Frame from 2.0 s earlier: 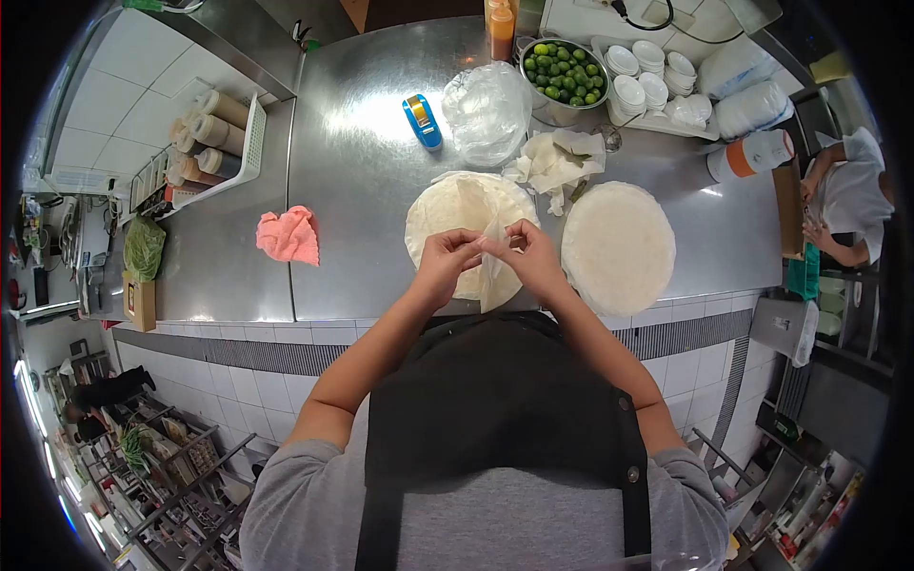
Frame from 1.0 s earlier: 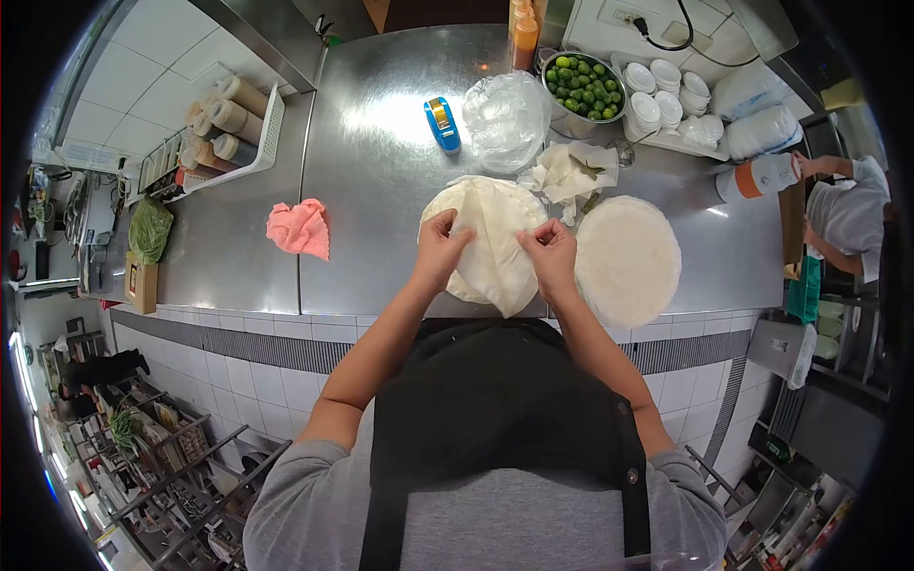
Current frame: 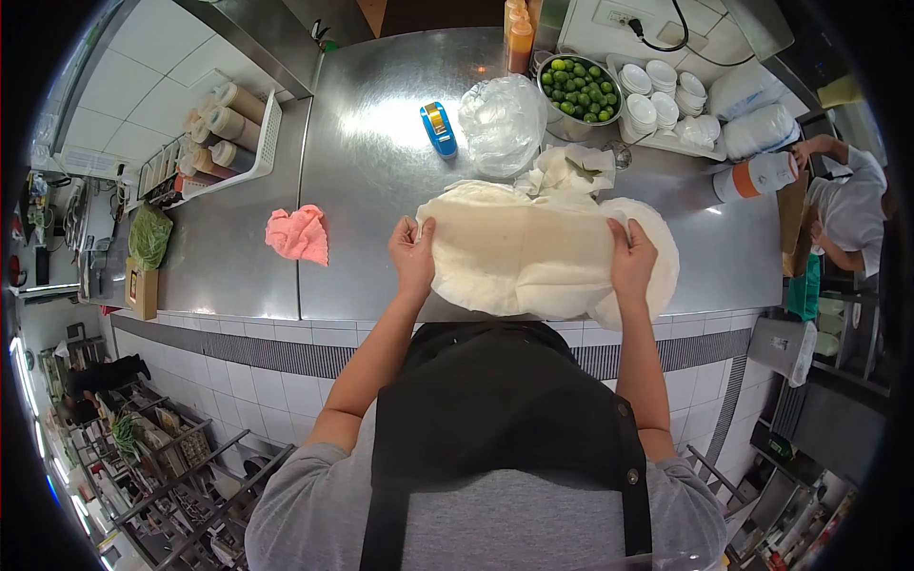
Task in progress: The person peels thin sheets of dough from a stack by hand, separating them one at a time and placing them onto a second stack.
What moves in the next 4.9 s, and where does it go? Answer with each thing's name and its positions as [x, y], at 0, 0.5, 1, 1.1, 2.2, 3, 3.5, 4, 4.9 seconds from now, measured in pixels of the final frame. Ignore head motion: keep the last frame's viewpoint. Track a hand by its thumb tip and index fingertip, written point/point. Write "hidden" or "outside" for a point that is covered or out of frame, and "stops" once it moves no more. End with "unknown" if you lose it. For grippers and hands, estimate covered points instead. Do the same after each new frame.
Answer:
thin round dough sheet: [566, 257] [629, 254] [632, 267] stops
thin round dough sheet: [474, 254] [485, 248] [486, 248] [480, 252] [484, 259] [501, 240] [520, 259] [509, 257] [522, 236]
left hand: [431, 219]/[417, 240] [440, 236]/[425, 253] [449, 239]/[443, 241] [454, 244]/[449, 253] [482, 251]/[479, 230] [473, 218]/[464, 227] [507, 243]/[496, 239] [490, 209]/[488, 219] [492, 216]/[500, 216]
right hand: [613, 220]/[624, 241] [691, 216]/[696, 230] [471, 262]/[472, 246] [460, 279]/[459, 260] [491, 243]/[492, 231] [521, 253]/[528, 254] [532, 228]/[529, 222] [540, 230]/[546, 238] [550, 216]/[555, 227]

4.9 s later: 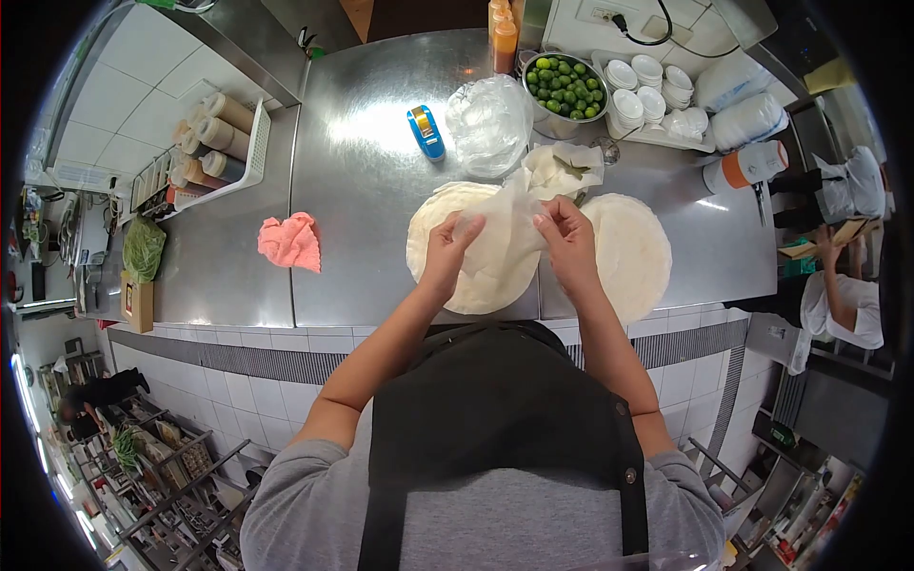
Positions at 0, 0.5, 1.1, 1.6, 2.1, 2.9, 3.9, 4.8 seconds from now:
thin round dough sheet: [511, 236] [518, 232] [532, 208] [530, 217] [546, 219] [579, 208] [627, 272] [627, 272]
thin round dough sheet: hidden [475, 213] [457, 197] [479, 241] [412, 196] [319, 204] [541, 215] [649, 231]
left hand: [480, 217]/[488, 216] [490, 206]/[487, 198] [441, 196]/[444, 188] [456, 220]/[463, 232] [345, 177]/[357, 188] [248, 196]/[261, 200] [578, 195]/[585, 175] [640, 229]/[640, 217]
right hand: [538, 214]/[543, 224] [562, 221]/[569, 232] [553, 201]/[555, 191] [553, 212]/[544, 195] [593, 201]/[588, 187] [631, 179]/[620, 163] [588, 210]/[599, 175] [689, 257]/[691, 262]

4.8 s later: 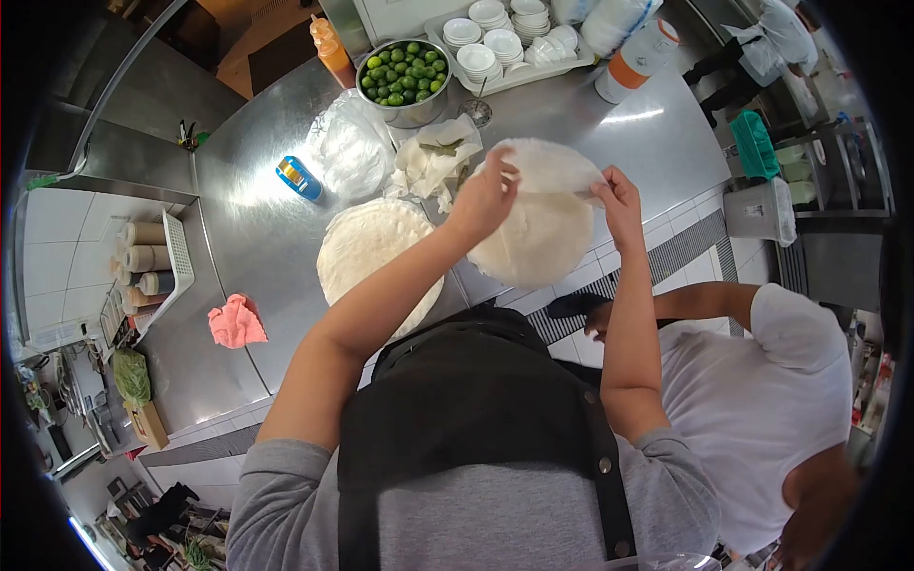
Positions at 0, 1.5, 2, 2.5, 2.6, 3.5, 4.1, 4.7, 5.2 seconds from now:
thin round dough sheet: [546, 174] [551, 151] [530, 216] stops
thin round dough sheet: [374, 257] [374, 257] [374, 257] [374, 257] [374, 257] [375, 269] [370, 283] stops
left hand: [520, 181]/[517, 167] [539, 146]/[540, 129] [496, 254]/[506, 254] [465, 275]/[479, 269] [443, 282]/[454, 273] [333, 293]/[316, 283] [365, 279]/[355, 266] [377, 282]/[363, 267] [368, 276]/[359, 267]
right hand: [592, 184]/[596, 190] [599, 158]/[599, 149] [574, 266]/[574, 260] [554, 248]/[546, 239] [524, 219]/[517, 197] [357, 277]/[346, 258] [361, 261]/[363, 265] [366, 262]/[368, 263] [367, 265]/[369, 270]

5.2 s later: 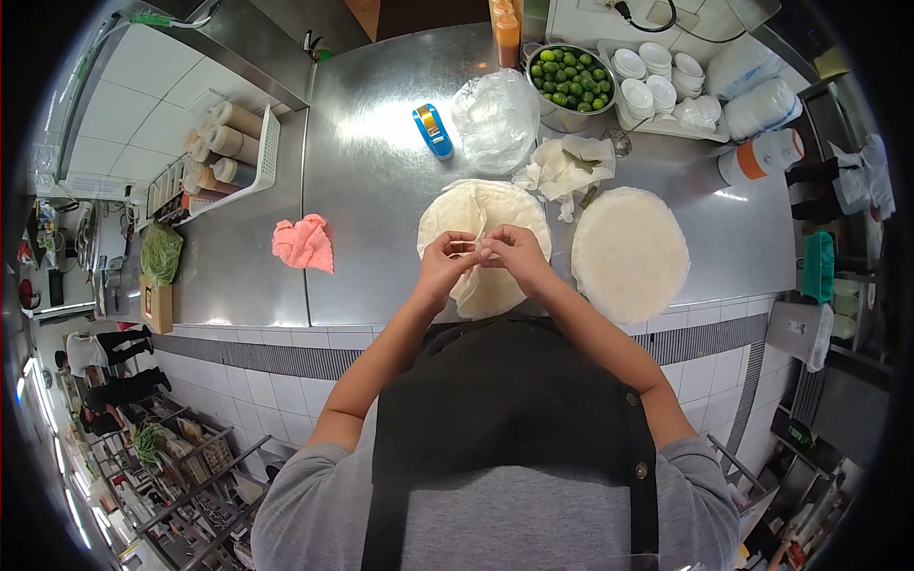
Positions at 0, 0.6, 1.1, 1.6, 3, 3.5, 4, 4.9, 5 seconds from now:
thin round dough sheet: [480, 257] [491, 263] [497, 241] [470, 266] [494, 253] stops
left hand: [485, 252]/[473, 239] [426, 227]/[414, 223] [510, 291]/[477, 234] [456, 246]/[471, 241] [497, 254]/[489, 238] [500, 257]/[491, 239] [508, 262]/[500, 245] [491, 235]/[495, 234] [492, 235]/[497, 235]
right hand: [486, 241]/[485, 246] [507, 241]/[509, 245] [516, 205]/[510, 204] [481, 294]/[475, 268] [502, 235]/[497, 241] [500, 237]/[499, 239] [504, 243]/[510, 246] [502, 224]/[506, 239] [500, 224]/[505, 240]

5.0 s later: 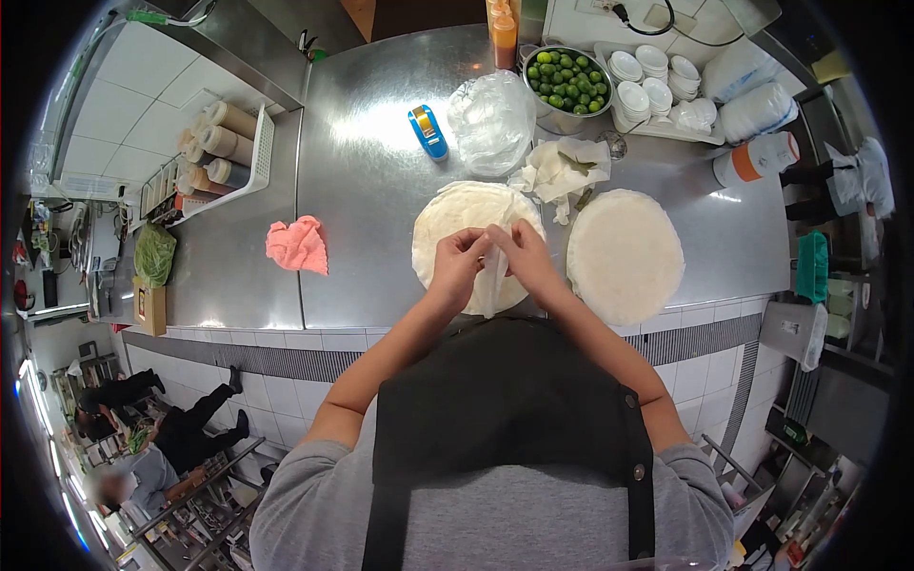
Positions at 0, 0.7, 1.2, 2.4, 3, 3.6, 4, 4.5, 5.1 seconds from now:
thin round dough sheet: [494, 260] [494, 252] [505, 245] [505, 236] [504, 244] [500, 242] [485, 241] [486, 241] [494, 236]
left hand: [488, 238]/[493, 238] [469, 211]/[471, 222] [481, 213]/[482, 221] [501, 218]/[508, 220] [502, 212]/[500, 207] [494, 216]/[496, 218] [456, 204]/[448, 201] [465, 201]/[461, 196] [486, 203]/[474, 195]
right hand: [497, 227]/[501, 242] [510, 224]/[523, 236] [525, 208]/[523, 206] [504, 224]/[524, 233] [513, 216]/[525, 209] [494, 217]/[515, 206] [503, 218]/[517, 220] [516, 232]/[513, 215] [511, 209]/[508, 213]

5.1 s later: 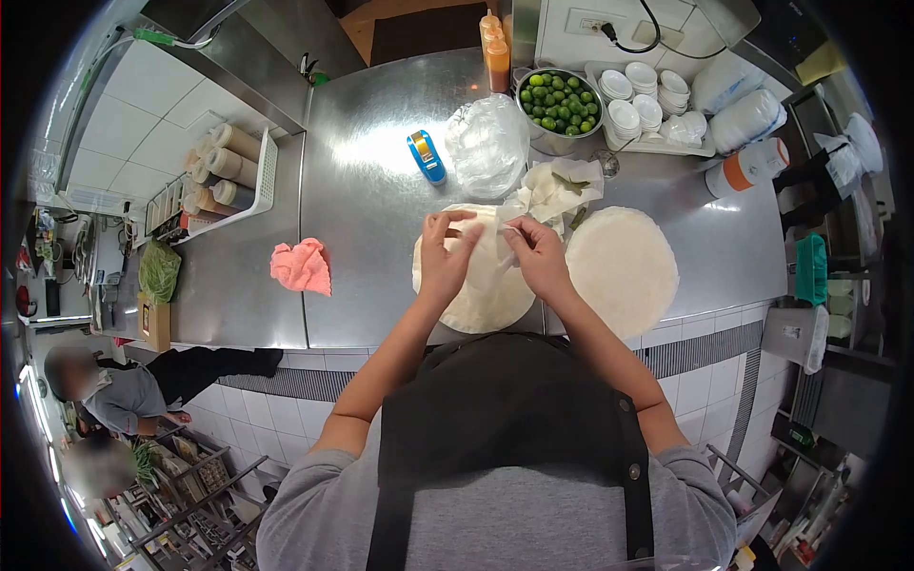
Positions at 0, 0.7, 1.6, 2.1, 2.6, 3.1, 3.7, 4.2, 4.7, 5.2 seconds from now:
thin round dough sheet: [490, 257] [493, 249] [494, 244] [495, 252] [497, 239] [499, 236] [498, 243] [493, 239] stops
left hand: [482, 225]/[470, 218] [472, 214]/[473, 216] [472, 218]/[471, 219] [483, 230]/[488, 234] [494, 238]/[487, 226] [506, 244]/[503, 232] [505, 248]/[496, 244] [490, 232]/[492, 231] [478, 224]/[473, 215] [469, 205]/[474, 207]
right hand: [505, 230]/[503, 235] [517, 229]/[520, 229] [524, 223]/[536, 233] [501, 241]/[505, 242] [510, 236]/[512, 233] [504, 235]/[505, 223] [509, 232]/[514, 227] [506, 223]/[513, 218] [522, 217]/[526, 221] [526, 235]/[528, 232]

